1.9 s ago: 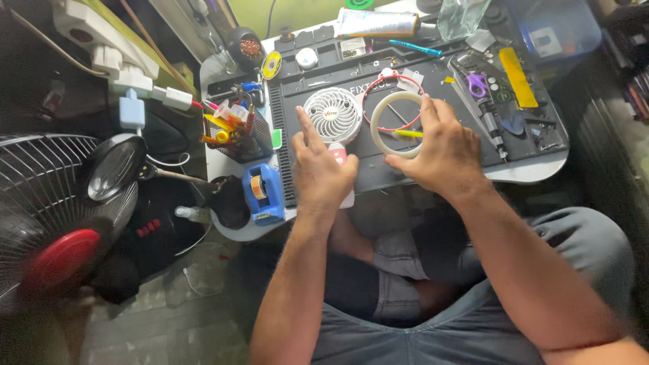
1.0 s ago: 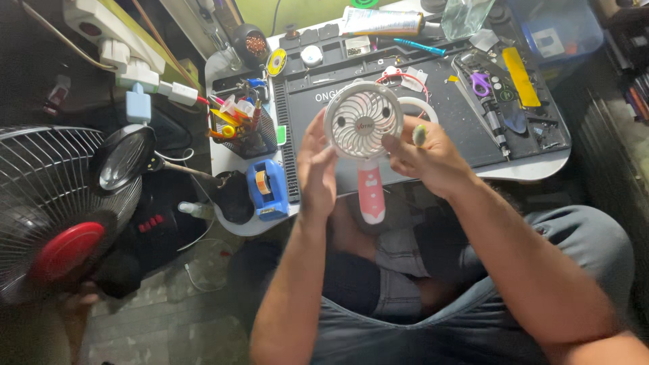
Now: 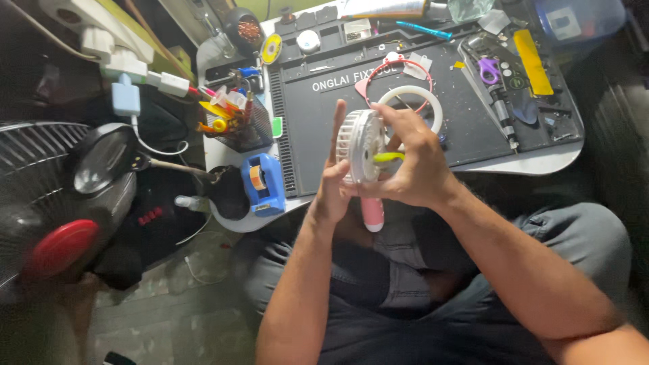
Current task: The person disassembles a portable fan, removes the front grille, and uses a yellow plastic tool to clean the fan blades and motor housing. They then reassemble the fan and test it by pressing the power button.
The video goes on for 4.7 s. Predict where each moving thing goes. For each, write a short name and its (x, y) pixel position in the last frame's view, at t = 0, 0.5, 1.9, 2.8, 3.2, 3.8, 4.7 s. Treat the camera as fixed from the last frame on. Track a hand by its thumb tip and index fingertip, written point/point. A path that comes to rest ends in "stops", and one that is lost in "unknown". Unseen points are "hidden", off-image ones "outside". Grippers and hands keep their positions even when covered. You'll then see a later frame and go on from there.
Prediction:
white and pink portable fan: (363, 162) (355, 166) (343, 172) (346, 181) (345, 181) (344, 177) (345, 173)
yellow cleaning toothbrush: (390, 157) (392, 158) (383, 164) (420, 148) (432, 144) (417, 153) (388, 205)
left hand: (348, 162)/(341, 101) (326, 158)/(335, 108) (304, 172)/(327, 110) (303, 182)/(343, 121) (304, 180)/(346, 119) (306, 175)/(334, 115) (320, 180)/(333, 116)
right hand: (355, 188)/(373, 102) (353, 192)/(369, 107) (349, 198)/(357, 119) (375, 160)/(373, 135) (373, 163)/(372, 137) (367, 159)/(373, 137) (343, 194)/(337, 163)

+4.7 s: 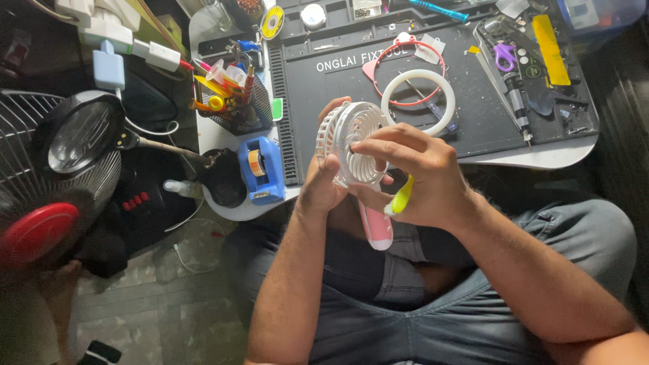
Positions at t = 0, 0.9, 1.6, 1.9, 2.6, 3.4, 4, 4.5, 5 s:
white and pink portable fan: (355, 160) (358, 161) (354, 158) (360, 159) (363, 159) (369, 163) (376, 164) stops
yellow cleaning toothbrush: (403, 196) (405, 185) (402, 157) (397, 160) (427, 143) (408, 159) (421, 155) stops
left hand: (329, 167)/(342, 98) (334, 156)/(349, 98) (327, 142)/(340, 96) (341, 158)/(345, 99) (325, 143)/(339, 101) (345, 185)/(348, 102) (388, 195)/(356, 103) (391, 197)/(362, 105) (394, 199)/(362, 106)
right hand: (352, 183)/(349, 149) (361, 188)/(361, 143) (364, 201)/(373, 91) (363, 189)/(374, 92) (388, 193)/(387, 82) (375, 199)/(370, 94) (383, 201)/(377, 104) stops

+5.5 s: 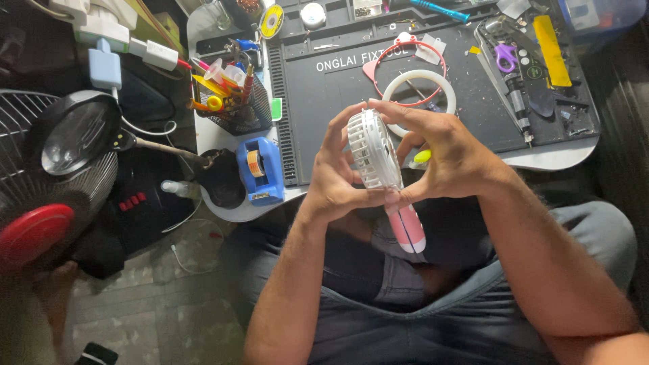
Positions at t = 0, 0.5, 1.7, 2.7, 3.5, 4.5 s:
white and pink portable fan: (379, 165) (362, 156) (352, 145) (362, 136) (354, 140) (358, 131)
yellow cleaning toothbrush: (423, 157) (432, 151) (437, 185) (446, 199) (443, 197) (442, 140)
left hand: (395, 195)/(364, 107) (381, 184)/(336, 103) (357, 166)/(311, 88) (376, 155)/(365, 122) (374, 157)/(360, 127) (400, 158)/(380, 120)
right hand: (386, 208)/(376, 111) (402, 207)/(379, 117) (391, 187)/(390, 183) (392, 193)/(399, 164) (392, 188)/(393, 170) (458, 153)/(441, 131)

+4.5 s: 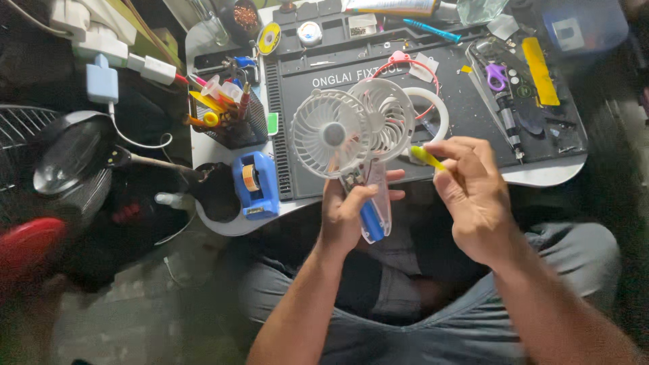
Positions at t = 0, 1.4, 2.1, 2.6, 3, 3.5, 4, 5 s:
white and pink portable fan: (350, 150) (368, 157) (373, 154) (372, 156) (371, 158) (370, 158) (339, 149) (350, 151)
yellow cleaning toothbrush: (431, 160) (383, 166) (400, 158) (427, 134) (399, 165) (397, 177) (488, 99) (458, 118)
left hand: (391, 177)/(371, 139) (380, 190)/(389, 187) (378, 181)/(396, 185) (363, 171)/(396, 187) (366, 176)/(393, 193) (367, 180)/(390, 177) (352, 177)/(352, 135) (336, 161)/(367, 145)
right hand: (446, 172)/(429, 151) (394, 175)/(381, 160) (410, 167)/(403, 156) (437, 137)/(434, 138) (409, 172)/(405, 165) (408, 181)/(400, 173) (492, 104)/(492, 85) (456, 119)/(458, 105)

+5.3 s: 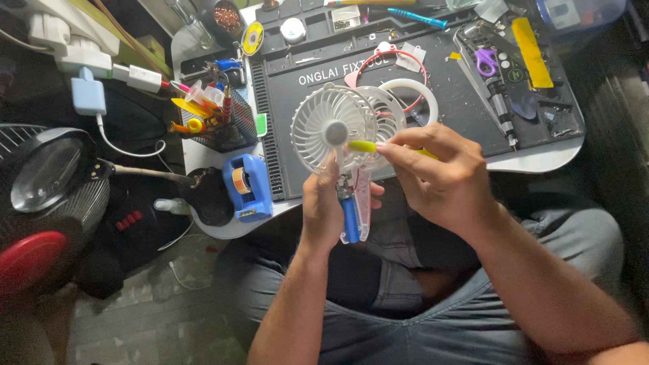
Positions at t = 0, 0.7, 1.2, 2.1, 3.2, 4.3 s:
white and pink portable fan: (344, 150) (347, 150) (346, 151) (357, 155) (335, 147) (332, 145)
yellow cleaning toothbrush: (385, 150) (369, 153) (399, 132) (409, 153) (389, 173) (402, 161)
left hand: (333, 157)/(369, 170) (337, 161)/(373, 178) (336, 165)/(372, 171) (343, 162)/(378, 188) (317, 155)/(345, 127) (346, 173)/(338, 125)
right hand: (390, 152)/(379, 150) (391, 160)/(376, 160) (417, 132)/(408, 130) (412, 151)/(399, 147) (374, 184)/(362, 166) (371, 177)/(364, 138)

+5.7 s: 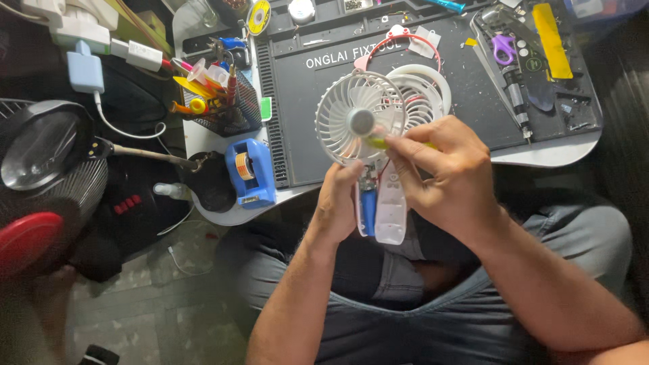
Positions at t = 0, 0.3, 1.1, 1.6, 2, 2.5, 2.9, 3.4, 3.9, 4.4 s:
white and pink portable fan: (367, 144) (363, 145) (367, 149) (370, 149) (373, 151) (385, 155) (388, 156) (388, 155) (384, 154) (376, 149)
yellow cleaning toothbrush: (396, 145) (395, 142) (392, 143) (387, 149) (450, 126) (437, 150) (422, 168) (416, 165) (416, 170) (424, 180)
left hand: (361, 161)/(383, 156) (354, 150)/(381, 139) (359, 155)/(368, 175) (362, 157)/(366, 181) (364, 159)/(379, 150) (375, 165)/(374, 190) (378, 166)/(373, 190) (382, 166)/(378, 189) (378, 163)/(377, 189) (367, 156)/(388, 153)
right hand: (391, 147)/(386, 141) (396, 146)/(392, 142) (397, 152)/(388, 142) (394, 151)/(392, 149) (427, 135)/(432, 106) (411, 139)/(412, 123) (421, 146)/(414, 127) (437, 162)/(409, 133) (390, 154)/(400, 129) (393, 158)/(396, 139)

